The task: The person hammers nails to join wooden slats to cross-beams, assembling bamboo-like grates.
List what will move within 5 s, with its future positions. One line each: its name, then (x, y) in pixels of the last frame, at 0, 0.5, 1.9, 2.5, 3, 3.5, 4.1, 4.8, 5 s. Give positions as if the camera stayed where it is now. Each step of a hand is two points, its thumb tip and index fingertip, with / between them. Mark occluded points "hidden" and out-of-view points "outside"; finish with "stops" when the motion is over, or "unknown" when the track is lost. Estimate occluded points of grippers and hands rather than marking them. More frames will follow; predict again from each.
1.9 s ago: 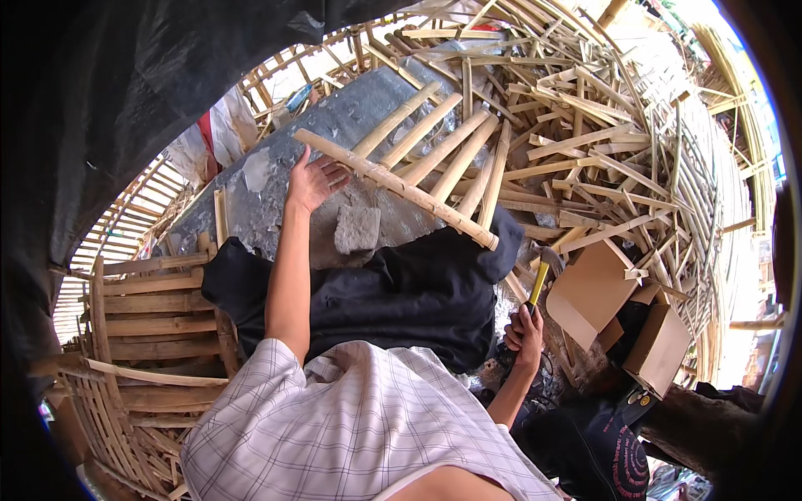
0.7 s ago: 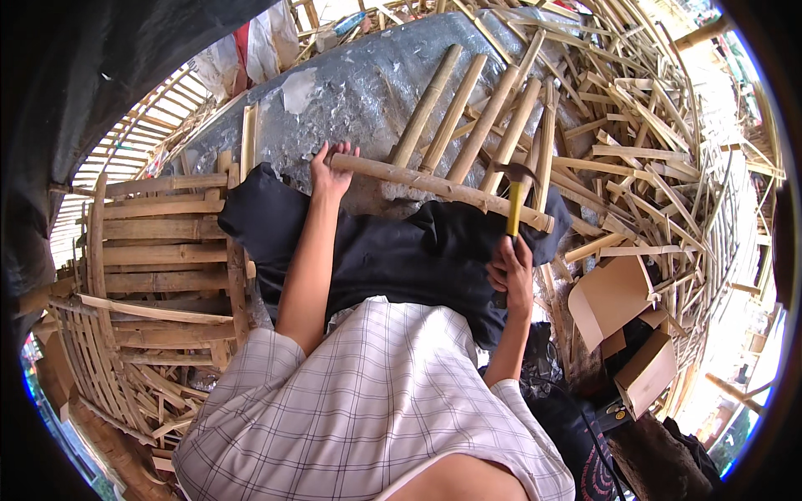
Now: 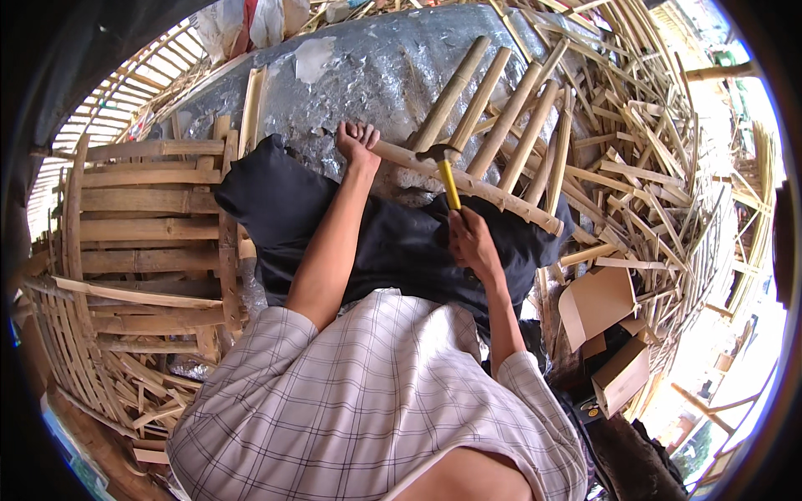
yellow-handled claw hammer: (452, 198) (480, 167) (441, 185) (444, 231) (445, 218) (474, 219) (484, 226) stops
partly built bamboo grate: (491, 140) (499, 135) (491, 142) (492, 134) (495, 128) outside (404, 75) (387, 71) (383, 71)
left hand: (341, 121)/(351, 136) (347, 117)/(356, 135) (352, 121)/(358, 139) (351, 122)/(356, 143) (339, 89)/(353, 119) outside (478, 144)/(463, 146) (384, 87)/(365, 60) (368, 104)/(358, 73)
right hand: (451, 213)/(455, 228) (481, 193)/(486, 193) (446, 213)/(459, 211) (441, 247)/(448, 249) (436, 238)/(440, 243) (458, 229)/(462, 241) (470, 232)/(475, 242) stops

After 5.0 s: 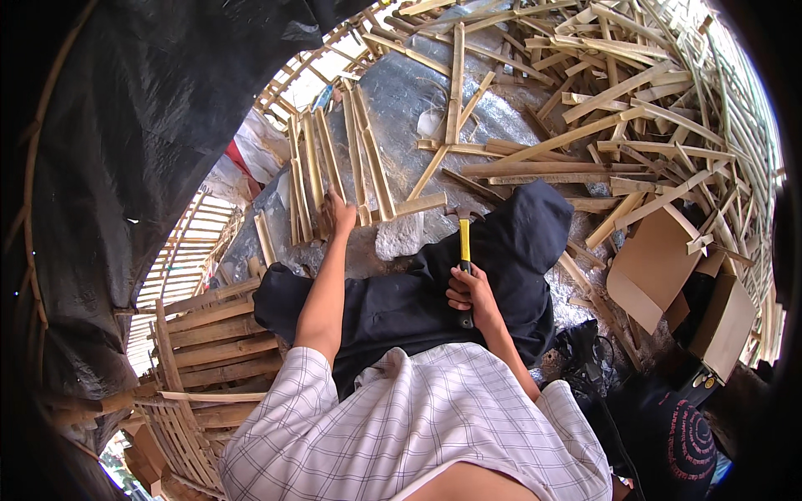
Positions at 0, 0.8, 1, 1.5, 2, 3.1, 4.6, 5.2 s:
yellow-handled claw hammer: (465, 257) (465, 256) (469, 256) (468, 256) (467, 256) (466, 254) (482, 135) (425, 125)
partly built bamboo grate: (343, 169) (347, 189) (349, 187) (345, 190) (347, 187) (349, 187) (349, 168) (349, 168)
left hand: (348, 202)/(327, 183) (359, 226)/(345, 201) (360, 221)/(344, 199) (315, 224)/(298, 222) (318, 228)/(307, 218) (340, 212)/(311, 207) (270, 250)/(276, 245) (262, 301)/(258, 290)

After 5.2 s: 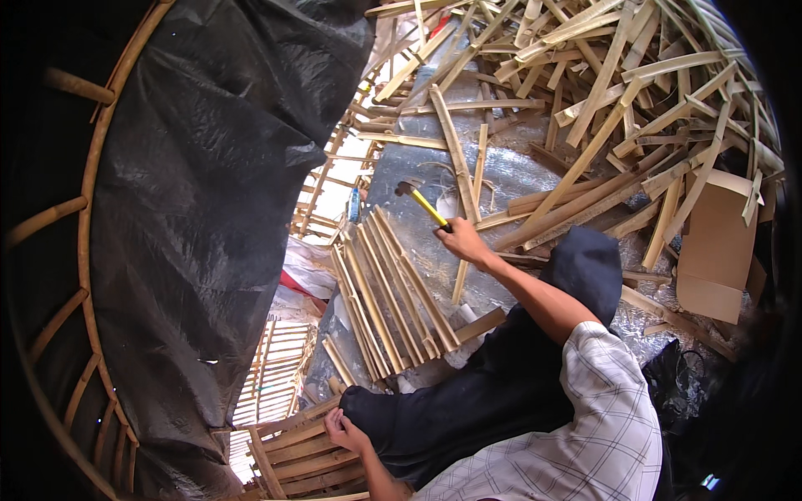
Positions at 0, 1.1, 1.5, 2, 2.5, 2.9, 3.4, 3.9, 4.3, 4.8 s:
yellow-handled claw hammer: (436, 215) (480, 189) (508, 168) (517, 172) (517, 161) (515, 166) (471, 218) (453, 259) stops
narrow bamboo slat: (470, 105) (470, 105) (470, 105) (463, 117) (432, 115) (405, 140) (413, 286) (432, 259) (444, 264) (444, 261)
left hand: (342, 419)/(336, 411) (339, 366)/(338, 362) (499, 120)/(497, 104) (500, 115)/(490, 112) (440, 106)/(436, 107) (403, 205)/(401, 171) (421, 299)/(404, 288) (453, 266)/(442, 262) (404, 318)/(401, 310) (378, 328)/(356, 333)
right hand: (435, 229)/(443, 234) (464, 190)/(478, 197) (492, 176)/(501, 181) (499, 174)/(501, 183) (498, 175)/(509, 175) (499, 173)/(506, 174) (459, 233)/(475, 232) (448, 286)/(465, 273) (458, 280)/(472, 270) (458, 279)/(467, 268)

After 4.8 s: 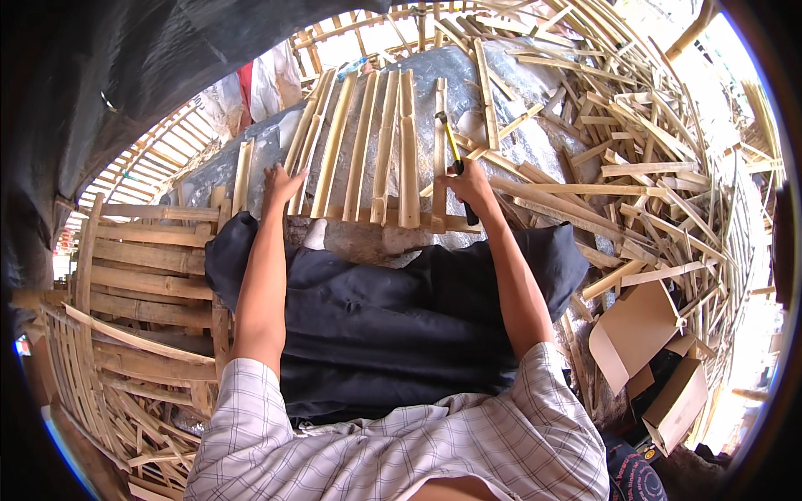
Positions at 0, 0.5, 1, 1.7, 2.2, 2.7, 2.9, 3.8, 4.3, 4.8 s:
yellow-handled claw hammer: (456, 159) (456, 156) (463, 152) (454, 154) (452, 153) (450, 154) (449, 153) (455, 152) (476, 138) (463, 137)
narrow bamboo slat: (440, 155) (442, 154) (441, 147) (434, 148) (433, 148) (432, 146) (432, 146) (430, 136) (431, 145) (431, 145)
left hand: (305, 171)/(276, 162) (296, 178)/(276, 185) (322, 158)/(305, 137) (418, 202)/(411, 164) (421, 212)/(423, 173) (424, 220)/(428, 182) (424, 219)/(427, 182) (408, 203)/(402, 163) (227, 208)/(229, 208) (232, 212)/(231, 211)
right hand: (438, 179)/(454, 177) (442, 177)/(450, 174) (443, 175)/(452, 170) (445, 176)/(446, 168) (444, 173)/(444, 168) (441, 172)/(444, 168) (442, 173)/(444, 167) (437, 163)/(441, 162) (450, 143)/(449, 149) (444, 143)/(446, 147)

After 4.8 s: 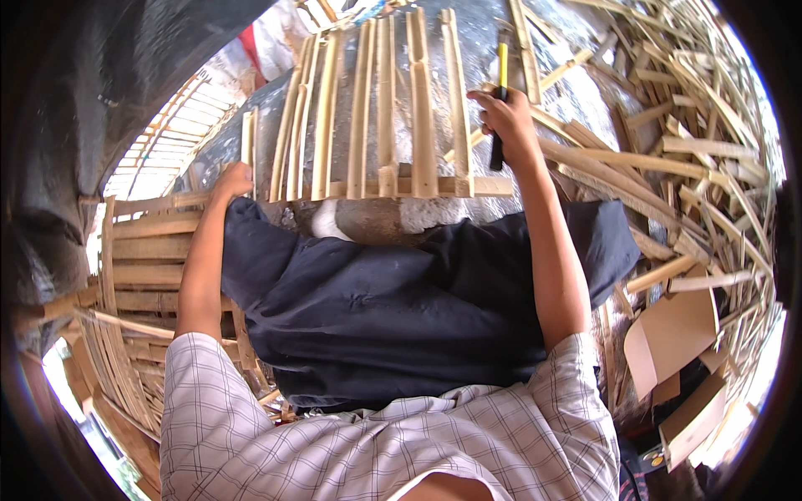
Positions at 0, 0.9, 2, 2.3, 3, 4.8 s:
yellow-handled claw hammer: (501, 90) (511, 115) (493, 152) stops
left hand: (249, 181)/(249, 180) (373, 150)/(371, 147) (374, 133)/(374, 126) (409, 155)/(406, 151) (445, 176)/(443, 154) (447, 173)/(445, 169)
right hand: (478, 96)/(480, 101) (497, 130)/(510, 134) (478, 163)/(487, 171) (474, 162)/(484, 169) (471, 162)/(480, 175) (473, 163)/(481, 176)

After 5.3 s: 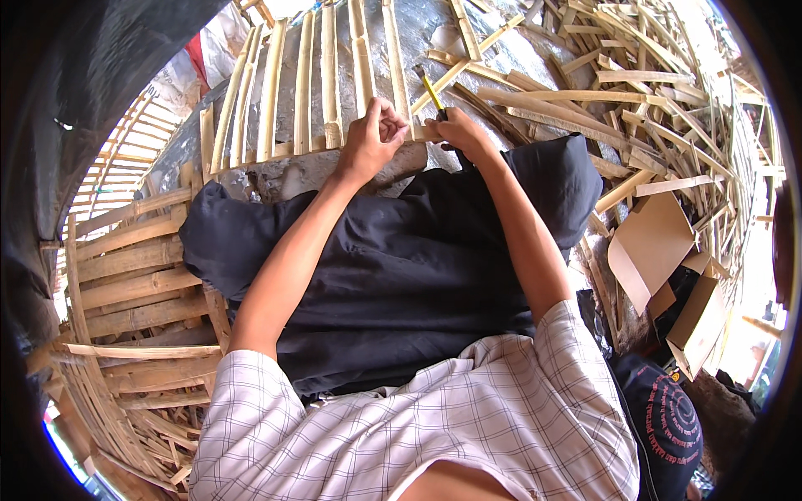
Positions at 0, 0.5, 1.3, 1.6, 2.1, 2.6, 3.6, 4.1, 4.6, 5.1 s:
left hand: (407, 128)/(392, 115) (406, 127)/(401, 122) (405, 126)/(402, 122) (405, 124)/(402, 120) (399, 122)/(397, 118) (405, 119)/(404, 116) (406, 124)/(404, 120) (408, 124)/(402, 110) (406, 125)/(405, 112) (407, 126)/(408, 119)

